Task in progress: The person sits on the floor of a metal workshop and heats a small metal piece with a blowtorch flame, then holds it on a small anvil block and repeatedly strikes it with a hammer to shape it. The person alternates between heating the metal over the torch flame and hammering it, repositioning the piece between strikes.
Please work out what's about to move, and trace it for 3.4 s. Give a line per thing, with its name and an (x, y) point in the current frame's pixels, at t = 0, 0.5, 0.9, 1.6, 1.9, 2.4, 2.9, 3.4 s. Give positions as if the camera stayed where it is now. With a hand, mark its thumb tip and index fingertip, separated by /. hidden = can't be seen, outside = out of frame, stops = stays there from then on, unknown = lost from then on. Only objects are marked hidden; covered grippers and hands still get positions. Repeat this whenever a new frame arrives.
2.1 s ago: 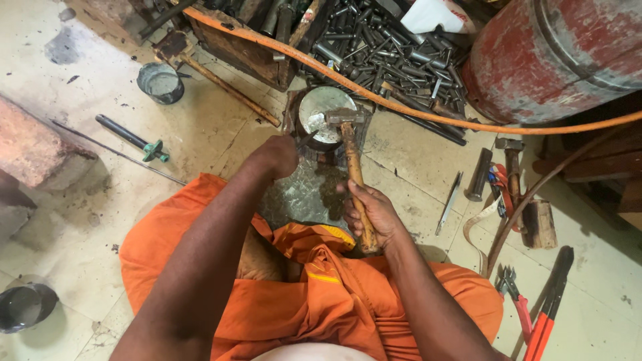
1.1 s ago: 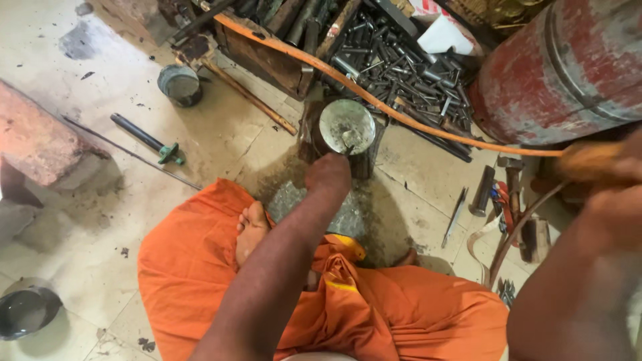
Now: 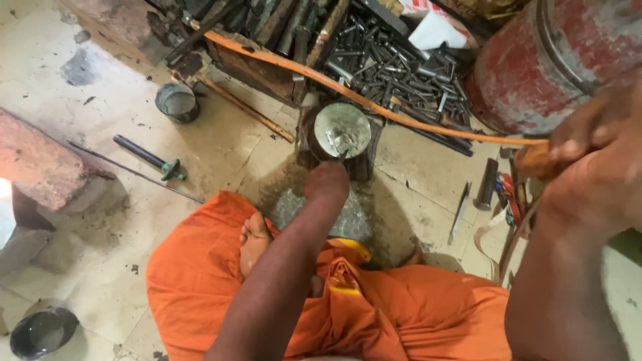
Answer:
wooden-handled hammer: (538, 160) (544, 152) (625, 117) (609, 142) (461, 100) (463, 92) (392, 125) (402, 126)
left hand: (337, 173)/(335, 177) (332, 170)/(333, 175) (334, 172)/(332, 175) (328, 171)/(329, 174) (325, 169)/(325, 173) (325, 168)/(325, 172) (329, 170)/(327, 174) (327, 174)/(327, 176)
right hand: (552, 134)/(586, 99) (559, 130)/(583, 98) (517, 146)/(526, 125) (492, 149)/(517, 126) (433, 185)/(439, 180) (425, 177)/(436, 163) (398, 192)/(413, 184) (409, 189)/(413, 180)

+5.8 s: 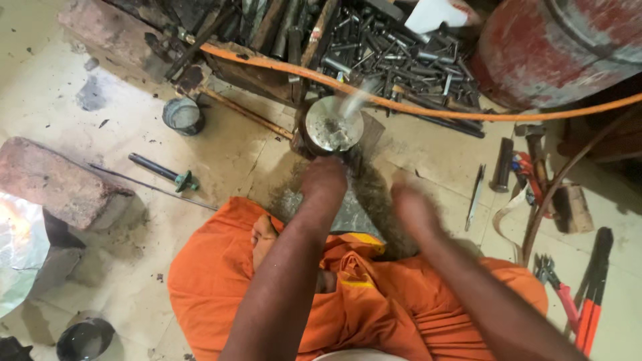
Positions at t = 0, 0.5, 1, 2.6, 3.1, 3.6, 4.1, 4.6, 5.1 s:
wooden-handled hammer: (371, 135) (402, 111) (409, 109) (379, 159) (376, 164) (380, 148) (409, 110) (433, 106) (517, 109)
right hand: (399, 167)/(400, 164) (433, 172)/(430, 156) (419, 167)/(424, 156) (407, 167)/(412, 179) (408, 192)/(411, 190) (406, 171)/(413, 161) (425, 164)/(432, 153) (435, 170)/(447, 153) (449, 161)/(466, 144)

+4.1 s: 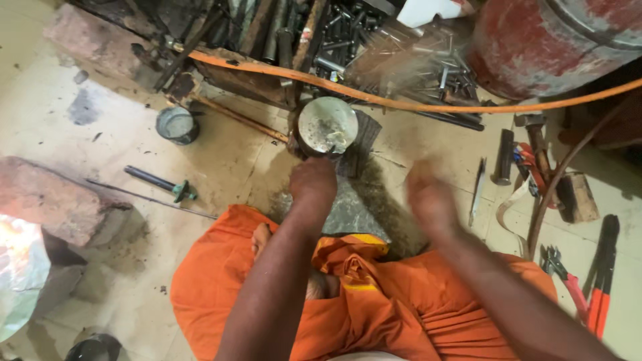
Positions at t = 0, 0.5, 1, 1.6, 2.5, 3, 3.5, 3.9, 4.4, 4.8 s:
wooden-handled hammer: (405, 108) (430, 103) (519, 103) (433, 179) (396, 183) (396, 190) stops
blue-handled pliers: (330, 153) (329, 152) (328, 153) (332, 170) (345, 222) (172, 234) (63, 322) (16, 304) (81, 239) (121, 270)
small silver metal piece: (337, 139) (336, 137) (336, 139) (350, 138) (360, 200) (156, 203) (13, 305) outside (50, 229) (56, 228)
left hand: (321, 172)/(321, 175) (323, 172)/(323, 176) (321, 172)/(320, 176) (332, 184)/(329, 180) (358, 232)/(355, 231) (198, 236)/(184, 224) (102, 288)/(122, 294) (52, 277)/(68, 278) (106, 223)/(116, 227) (147, 259)/(146, 262)
right hand: (424, 163)/(431, 151) (435, 168)/(446, 151) (448, 159)/(466, 141) (420, 221)/(421, 219) (404, 210)/(412, 197) (417, 207)/(420, 196) (425, 206)/(432, 194) (425, 207)/(433, 198) (429, 210)/(436, 198) (432, 210)/(437, 198)

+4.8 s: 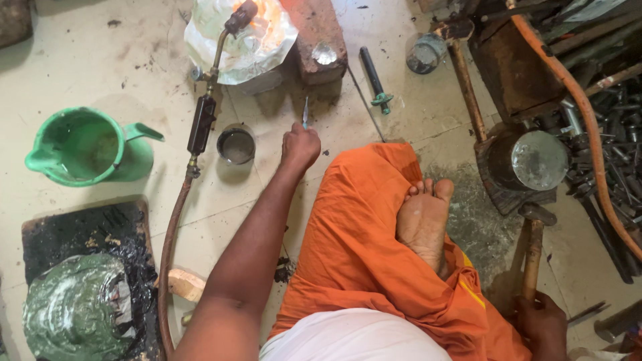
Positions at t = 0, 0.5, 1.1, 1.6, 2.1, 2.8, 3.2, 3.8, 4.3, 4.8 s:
blue-handled pliers: (305, 117) (307, 138) stops
gas blowtorch with hose: (209, 97) (209, 96) (278, 138) (275, 140) (285, 146) (285, 153) (285, 151) (291, 157) stops
left hand: (310, 126)/(301, 126) (230, 111)/(189, 85) (271, 156)/(242, 87) (299, 108)/(277, 120) (304, 107)/(286, 128) (297, 114)/(285, 133) (296, 109)/(287, 132) (309, 118)/(290, 133) (304, 118)/(292, 137) (302, 122)/(289, 139)
right hand: (519, 298)/(527, 294) (537, 266)/(562, 266) (255, 189)/(271, 135) (260, 176)/(262, 149) (268, 180)/(273, 153) (267, 188)/(273, 157) (268, 188)/(275, 154) (276, 193)/(276, 165) (281, 195)/(281, 161) (278, 197)/(277, 166)

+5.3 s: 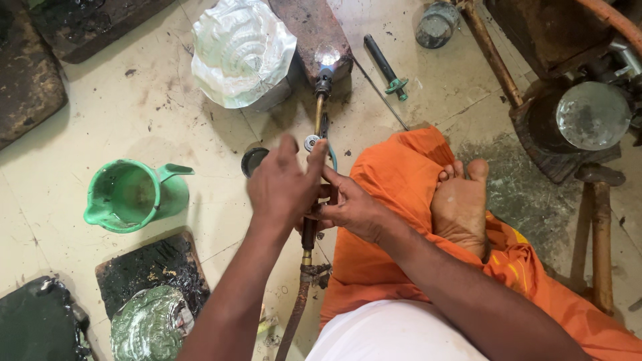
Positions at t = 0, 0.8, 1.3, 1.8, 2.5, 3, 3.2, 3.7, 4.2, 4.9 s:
gas blowtorch with hose: (314, 163) (311, 165) (301, 161) stops
left hand: (324, 148)/(295, 154) (315, 174)/(323, 177) (304, 171)/(311, 174) stops
right hand: (313, 209)/(306, 172) (309, 210)/(298, 176) (337, 214)/(336, 175) (341, 212)/(339, 175) stops

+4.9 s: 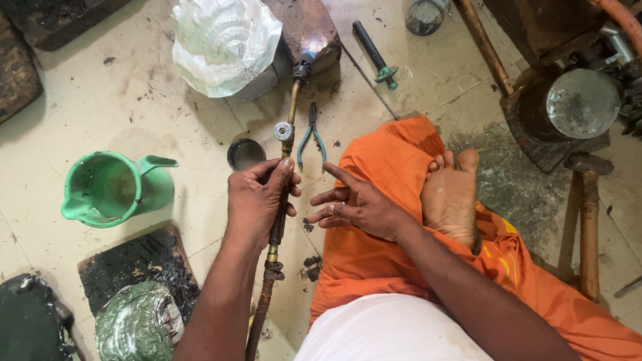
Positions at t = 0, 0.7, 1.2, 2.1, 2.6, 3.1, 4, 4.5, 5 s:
gas blowtorch with hose: (286, 151) (285, 154) (288, 154) (280, 156) (283, 158) (279, 158) (283, 163) (296, 157) (260, 163)
left hand: (288, 162)/(295, 164) (289, 164)/(295, 167) (290, 164)/(297, 165) (284, 166)/(291, 168) (285, 169)/(292, 172) (282, 168)/(288, 170) (286, 174)/(292, 177) (301, 184)/(302, 181) (271, 184)/(266, 173)
right hand: (332, 204)/(327, 165) (332, 205)/(327, 165) (332, 204)/(326, 166) (332, 205)/(326, 165) (332, 205)/(326, 165) (332, 206)/(326, 165) (330, 203)/(325, 160) (291, 171)/(286, 147) (253, 158)/(278, 151)

